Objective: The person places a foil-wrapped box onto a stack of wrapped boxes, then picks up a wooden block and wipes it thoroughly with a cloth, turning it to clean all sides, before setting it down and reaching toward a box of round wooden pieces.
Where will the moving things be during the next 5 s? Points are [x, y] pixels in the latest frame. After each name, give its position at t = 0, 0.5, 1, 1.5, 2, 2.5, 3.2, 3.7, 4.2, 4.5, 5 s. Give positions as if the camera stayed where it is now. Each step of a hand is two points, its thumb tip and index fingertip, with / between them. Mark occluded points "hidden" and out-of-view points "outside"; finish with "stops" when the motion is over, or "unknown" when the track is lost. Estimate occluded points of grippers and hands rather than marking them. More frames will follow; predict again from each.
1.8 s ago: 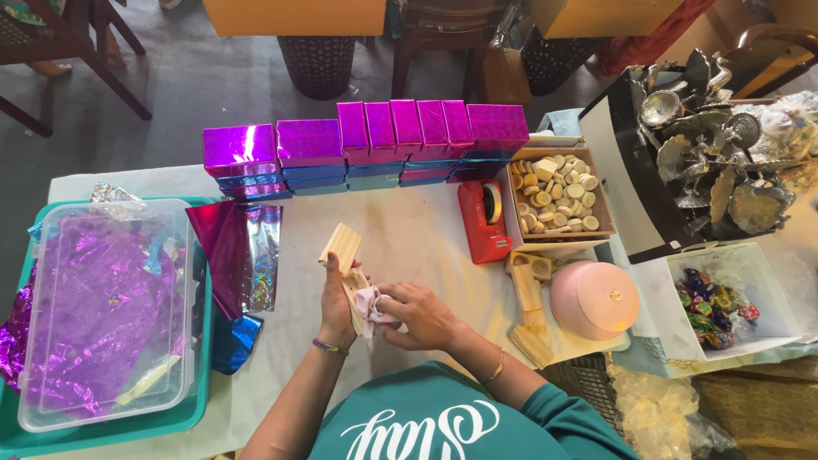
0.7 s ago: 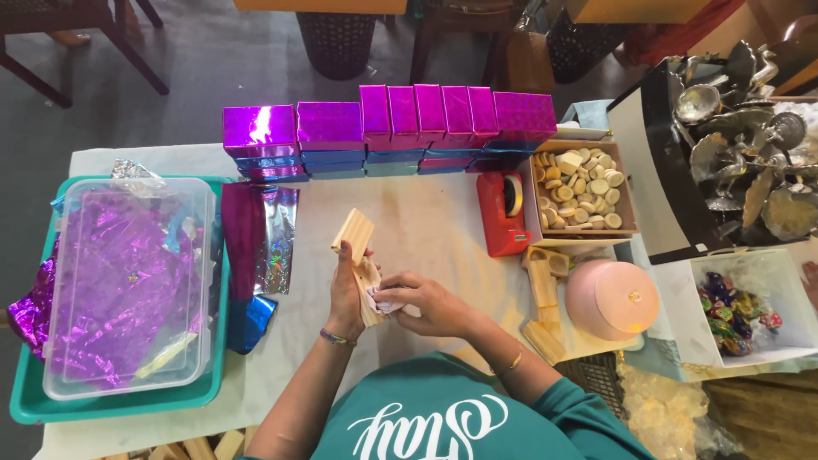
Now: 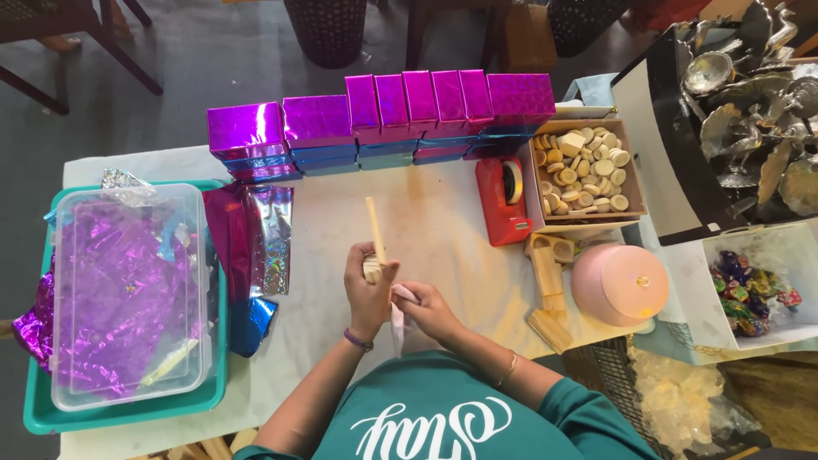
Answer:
wooden block with round recesses and swivel lid: [376, 253] [402, 254] [396, 264] [402, 269] [412, 247] [424, 241] [421, 249] [406, 245] [422, 243] [422, 253] [421, 253]
pale pink cloth: [401, 304] [406, 314] [405, 280] [412, 285] [427, 267] [437, 295] [432, 263] [439, 256] [447, 290] [447, 293] [440, 290]
left hand: [393, 256]/[379, 252] [418, 269]/[385, 249] [390, 257]/[395, 259] [399, 254]/[403, 251] [420, 248]/[414, 245] [435, 245]/[420, 224] [412, 226]/[427, 243] [387, 227]/[411, 235] [422, 240]/[428, 240] [405, 240]/[428, 248] [408, 239]/[426, 249]
right hand: [395, 301]/[386, 296] [396, 280]/[388, 283] [404, 291]/[400, 278] [414, 293]/[405, 280] [424, 269]/[415, 264] [427, 257]/[417, 262] [432, 262]/[427, 256] [443, 267]/[437, 264] [443, 293]/[439, 289] [446, 301]/[445, 296] [440, 304]/[440, 296]

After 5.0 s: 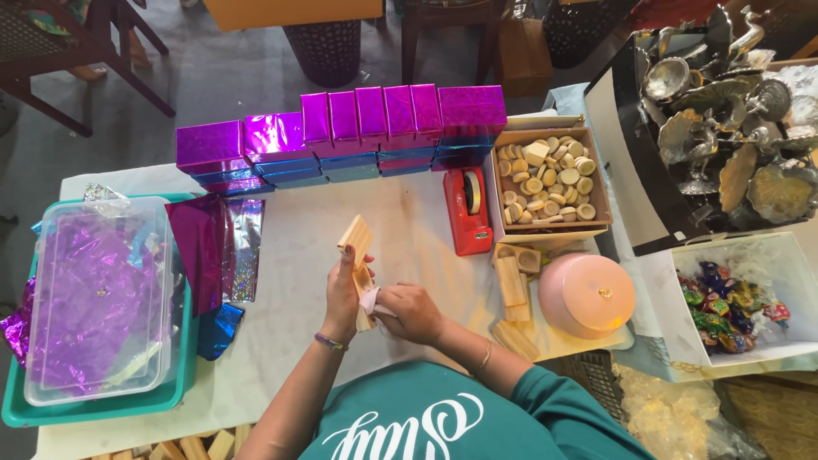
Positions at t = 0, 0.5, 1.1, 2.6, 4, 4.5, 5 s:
wooden block with round recesses and swivel lid: [359, 264] [358, 258] [389, 305] [381, 301] [338, 280] [324, 268] [319, 267]
pale pink cloth: [374, 302] [373, 299] [385, 235] [388, 251] [323, 261] [337, 285] [324, 314]
left hand: [342, 250]/[369, 261] [360, 259]/[367, 258] [374, 268]/[401, 286] [361, 268]/[392, 277] [316, 270]/[336, 271] [304, 274]/[316, 261] [302, 270]/[314, 251]
right hand: [374, 316]/[374, 308] [372, 312]/[369, 305] [384, 242]/[378, 232] [385, 251]/[389, 250] [340, 281]/[325, 255] [333, 295]/[332, 280] [330, 311]/[325, 296]

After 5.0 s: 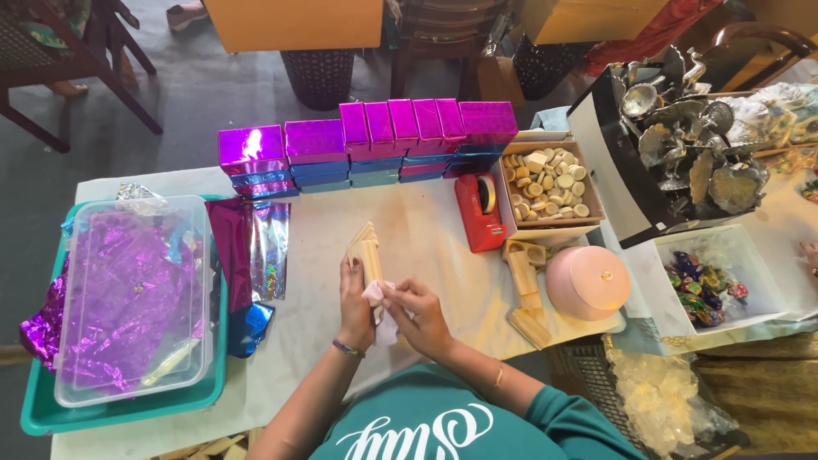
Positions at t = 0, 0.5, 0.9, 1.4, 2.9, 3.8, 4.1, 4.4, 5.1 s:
wooden block with round recesses and swivel lid: [369, 262] [380, 266] [373, 260] [379, 265] [415, 250] [391, 256] stops
pale pink cloth: [380, 304] [393, 307] [393, 298] [384, 261] [446, 228] [481, 221] [481, 221] [455, 269] [426, 263]
small round wooden piece: hidden hidden hidden hidden hidden [475, 220] [385, 267] [363, 271] hidden
left hand: [357, 263]/[361, 248] [366, 265]/[369, 251] [365, 259]/[364, 247] [351, 270]/[382, 255] [406, 281]/[391, 237] [395, 253]/[394, 241] [368, 259]/[388, 256] [348, 260]/[363, 264] [404, 267]/[407, 249]
right hand: [390, 299]/[385, 285] [398, 297]/[393, 280] [398, 290]/[395, 273] [382, 255]/[379, 227] [441, 245]/[447, 233] [482, 226]/[492, 228] [425, 277]/[426, 252] [446, 280]/[440, 270] [400, 287]/[392, 276]

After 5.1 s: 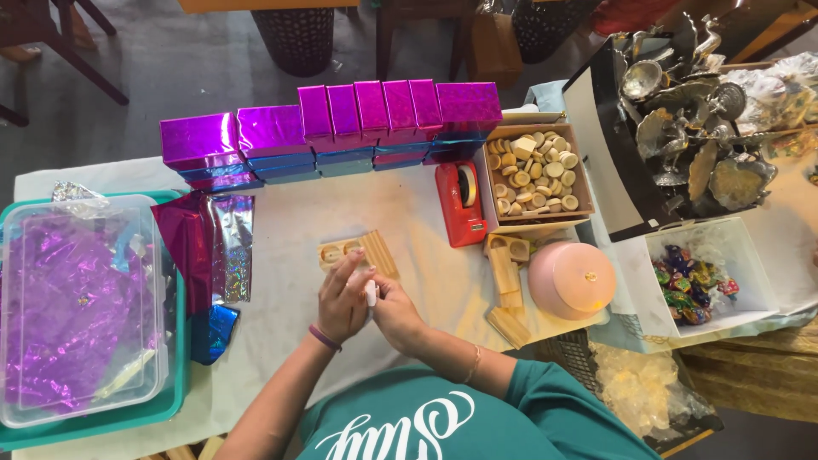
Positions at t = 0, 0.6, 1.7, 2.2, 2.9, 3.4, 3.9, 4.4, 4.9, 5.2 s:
pale pink cloth: [371, 290] [382, 296] [360, 281] [366, 266] [399, 268] [444, 253] [477, 225] [550, 156] [546, 153] [559, 145]
left hand: [357, 282]/[362, 259] [374, 287]/[367, 244] [334, 248]/[310, 216] [333, 250]/[314, 216] [336, 268]/[341, 262] [338, 258]/[321, 251] [341, 277]/[315, 247] [342, 305]/[324, 277] [347, 327]/[326, 290] [347, 327]/[326, 292]
right hand: [362, 291]/[353, 279] [373, 286]/[364, 274] [364, 298]/[363, 288] [366, 292]/[359, 273] [386, 276]/[382, 266] [424, 266]/[424, 255] [460, 235]/[461, 226] [532, 156]/[535, 162] [533, 161]/[535, 156] [542, 150]/[552, 140]

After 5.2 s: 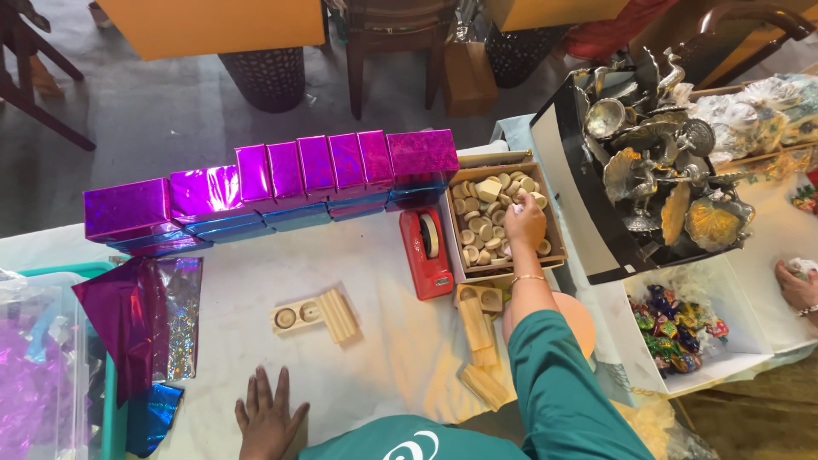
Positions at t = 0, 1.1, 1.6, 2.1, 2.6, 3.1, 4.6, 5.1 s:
pale pink cloth: [519, 208] [495, 214] [490, 264] [435, 295] [436, 332] [414, 362] [289, 368] [313, 362]
small round wooden piece: hidden hidden hidden [424, 278] [429, 317] [404, 345] hidden hidden
left hand: [307, 405]/[283, 367] [300, 376]/[436, 270] unknown
right hand: [508, 205]/[518, 194] [490, 217]/[494, 209] [473, 259]/[484, 255] [422, 287]/[430, 283] [420, 326]/[431, 322] [401, 360]/[410, 356] [306, 391]/[291, 368] [307, 365]/[303, 353]

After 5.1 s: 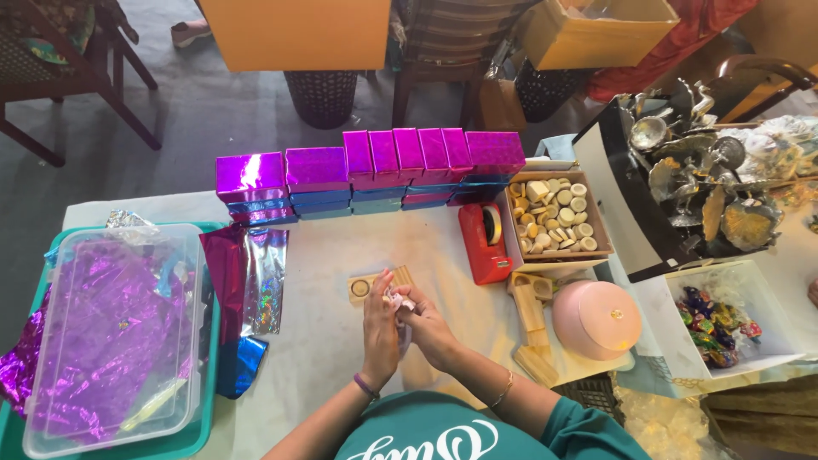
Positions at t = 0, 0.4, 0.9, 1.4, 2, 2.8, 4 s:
pale pink cloth: [401, 305] [389, 321] [395, 318] [388, 332] [392, 329] [395, 327] [403, 330]
left hand: [390, 303]/[390, 276] [363, 306]/[390, 299] [376, 301]/[382, 271] [359, 295]/[390, 282] [366, 301]/[375, 278] [376, 304]/[359, 274] [386, 317]/[392, 307]
right hand: [396, 308]/[393, 297] [396, 332]/[379, 322] [394, 321]/[380, 298] [397, 333]/[381, 322] [391, 332]/[379, 316] [389, 330]/[380, 317] [404, 318]/[398, 301]

